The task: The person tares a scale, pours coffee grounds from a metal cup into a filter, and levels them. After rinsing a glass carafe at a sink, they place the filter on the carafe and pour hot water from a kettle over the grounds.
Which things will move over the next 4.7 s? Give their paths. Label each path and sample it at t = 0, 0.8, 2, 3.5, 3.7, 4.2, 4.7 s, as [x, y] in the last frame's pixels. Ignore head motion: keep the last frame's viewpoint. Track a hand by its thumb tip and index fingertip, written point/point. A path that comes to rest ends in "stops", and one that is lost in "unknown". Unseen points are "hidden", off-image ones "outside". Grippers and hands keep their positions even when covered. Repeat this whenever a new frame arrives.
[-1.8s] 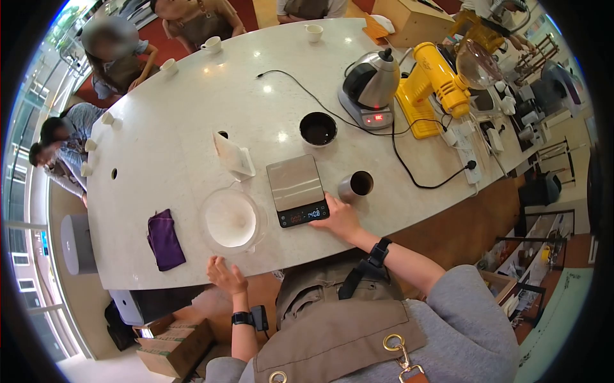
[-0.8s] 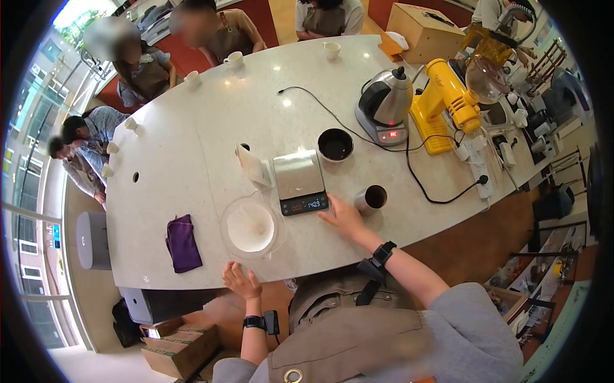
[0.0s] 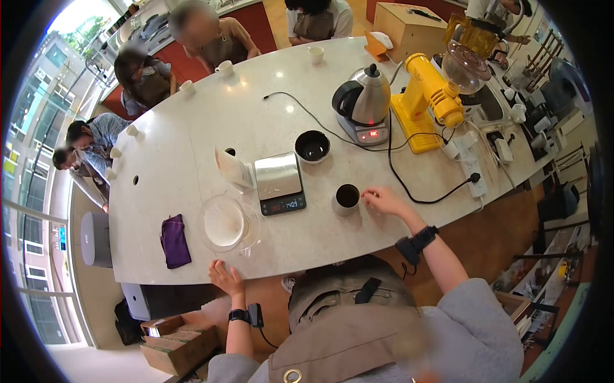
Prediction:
bowl with black interior: [312, 146] [312, 146] [394, 202] [375, 190] stops
metal cup of coffee grounds: [346, 199] [346, 199] [346, 199] [346, 199] [346, 199] [335, 201] [331, 183]
right hand: [363, 197]/[361, 197] [323, 146]/[327, 161] [408, 201]/[412, 206] [385, 178]/[387, 182] [356, 197]/[359, 188] [328, 213]/[338, 191] [319, 195]/[333, 176]

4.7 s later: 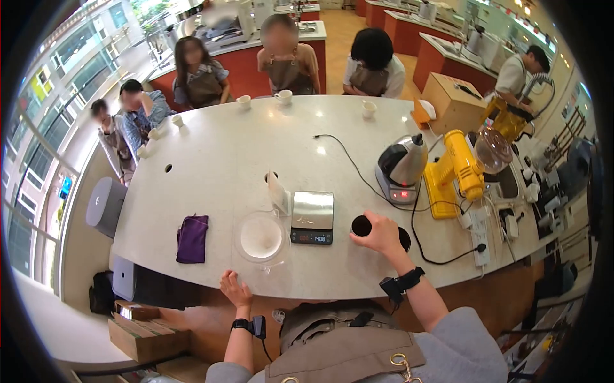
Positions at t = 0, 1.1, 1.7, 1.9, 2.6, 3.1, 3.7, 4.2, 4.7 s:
metal cup of coffee grounds: [362, 228] [357, 220] [359, 219] [360, 219] [362, 241] [363, 242] [365, 242] [363, 251] [358, 253]
right hand: [351, 235]/[366, 222] [355, 232]/[365, 212] [356, 231]/[367, 211] [357, 228]/[370, 208] [355, 247]/[369, 234] [356, 248]/[371, 235] [357, 247]/[372, 235] [358, 261]/[371, 242] [358, 269]/[365, 246]

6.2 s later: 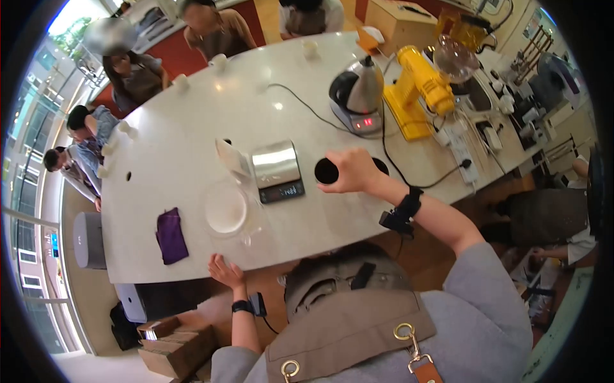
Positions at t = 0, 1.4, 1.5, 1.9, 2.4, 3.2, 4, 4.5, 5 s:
metal cup of coffee grounds: [328, 170] [332, 178] [332, 176] [333, 172] [329, 140] stops
left hand: [233, 261]/[220, 255] [232, 262]/[220, 255] [232, 261]/[220, 254] [231, 262]/[220, 255] [232, 262]/[220, 255] [234, 263]/[223, 257] [244, 264]/[234, 255] stops
right hand: [322, 184]/[338, 166] [332, 189]/[333, 172] [331, 186]/[332, 168] [326, 184]/[336, 165] [318, 146]/[335, 132] [332, 183]/[343, 153] [326, 225]/[329, 234] [329, 225]/[332, 234] [331, 222]/[333, 230]

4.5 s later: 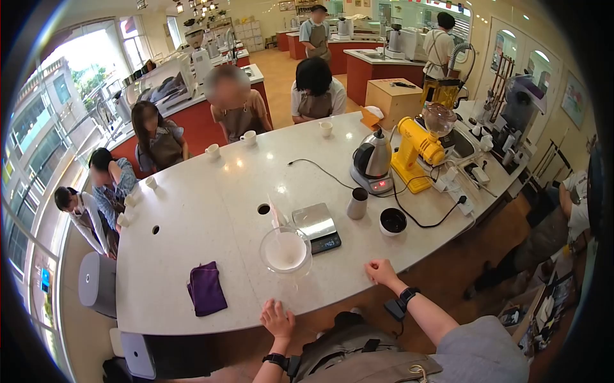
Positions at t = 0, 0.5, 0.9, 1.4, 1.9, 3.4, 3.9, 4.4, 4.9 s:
bowl with black interior: [392, 222] [392, 222] [392, 222] [391, 222] [362, 236] stops
left hand: [289, 311]/[279, 302] [287, 310]/[279, 301] [287, 311]/[280, 302] [287, 309]/[276, 302] [286, 310]/[275, 302] [287, 309]/[274, 301] [287, 309]/[275, 301] [285, 314]/[271, 308] [282, 326]/[270, 317]
right hand: [365, 266]/[368, 274] [367, 263]/[369, 270] [377, 257]/[379, 259] [390, 238]/[387, 205] [372, 249]/[353, 224] [406, 220]/[410, 224] [354, 160]/[352, 158] [391, 156]/[393, 159] [396, 153]/[397, 153]

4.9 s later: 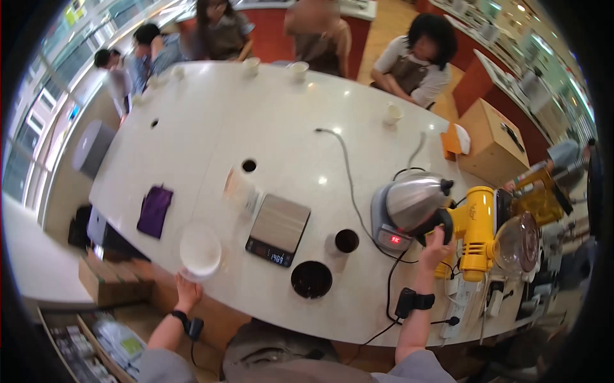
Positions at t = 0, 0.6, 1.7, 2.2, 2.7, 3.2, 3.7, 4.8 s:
steel gooseneck kettle: [415, 202] [435, 280] [273, 347] [280, 355] [288, 375] [291, 359] [276, 351] [300, 375]
left hand: [198, 285]/[194, 270] [185, 273]/[184, 260] unknown
right hand: [439, 226]/[440, 226] [455, 349]/[455, 345] outside outside outside outside outside outside

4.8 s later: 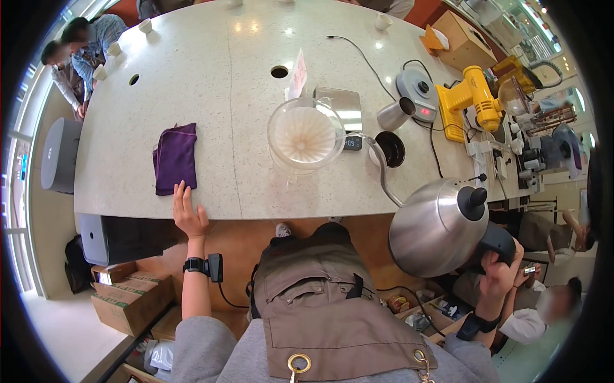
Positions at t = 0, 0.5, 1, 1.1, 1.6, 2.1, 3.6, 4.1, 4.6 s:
steel gooseneck kettle: [439, 228] [427, 194] [419, 226] [423, 233] [413, 230] [420, 208] [433, 78] stops
left hand: [197, 206]/[188, 186] [196, 205]/[188, 186] [197, 205]/[188, 186] [197, 206]/[188, 187] [197, 206]/[188, 186] [197, 206]/[187, 187] [210, 216]/[192, 211] [213, 212]/[192, 210] [274, 188]/[274, 181]
right hand: [491, 268]/[495, 242] [492, 235]/[492, 218] [481, 255]/[483, 247] [480, 262]/[482, 252] [469, 270]/[470, 245] [478, 254]/[482, 235] [452, 97]/[451, 97] [450, 115]/[461, 107] [366, 171]/[359, 173]

